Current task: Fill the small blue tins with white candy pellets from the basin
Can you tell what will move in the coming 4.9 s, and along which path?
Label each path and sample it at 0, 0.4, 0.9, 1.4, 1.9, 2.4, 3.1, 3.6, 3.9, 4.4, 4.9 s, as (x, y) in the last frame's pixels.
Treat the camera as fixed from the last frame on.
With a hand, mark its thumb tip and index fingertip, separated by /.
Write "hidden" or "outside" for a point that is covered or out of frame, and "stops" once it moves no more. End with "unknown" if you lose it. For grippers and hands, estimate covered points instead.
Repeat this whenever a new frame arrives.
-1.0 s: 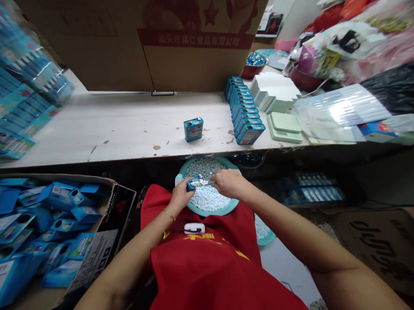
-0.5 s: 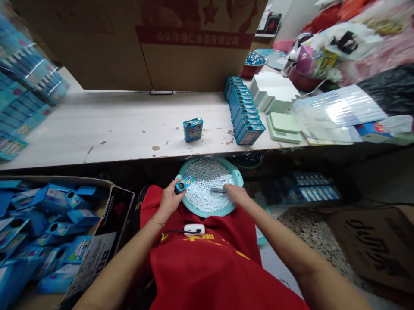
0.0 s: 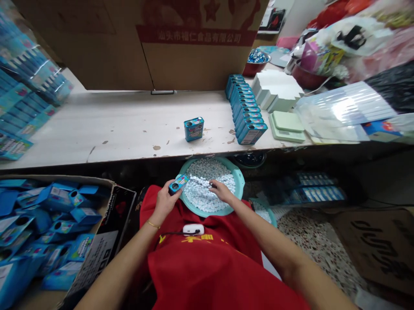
small blue tin: (178, 183) (191, 184) (195, 184) (192, 184) (180, 183) (192, 184) (194, 158) (194, 138) stops
narrow metal scoop: (203, 182) (208, 181) (207, 184) (221, 182) (212, 192) (206, 185) (217, 194) (217, 197) (213, 198) (213, 199) (218, 197)
small blue tin: hidden hidden hidden hidden hidden hidden hidden hidden hidden (39, 242) (155, 239)
left hand: (181, 190)/(178, 182) (194, 189)/(192, 179) (194, 191)/(194, 180) (192, 191)/(190, 180) (182, 189)/(179, 180) (191, 191)/(191, 180) (195, 164)/(193, 155) (190, 152)/(178, 140) (106, 193)/(86, 187) (56, 245)/(47, 229) (158, 235)/(156, 220)
right hand: (210, 189)/(208, 184) (217, 186)/(213, 181) (214, 185)/(214, 184) (231, 186)/(228, 181) (218, 196)/(214, 192) (214, 188)/(215, 189) (226, 197)/(223, 195) (224, 200)/(220, 198) (221, 202)/(219, 200) (219, 202)/(218, 199) (224, 199)/(223, 196)

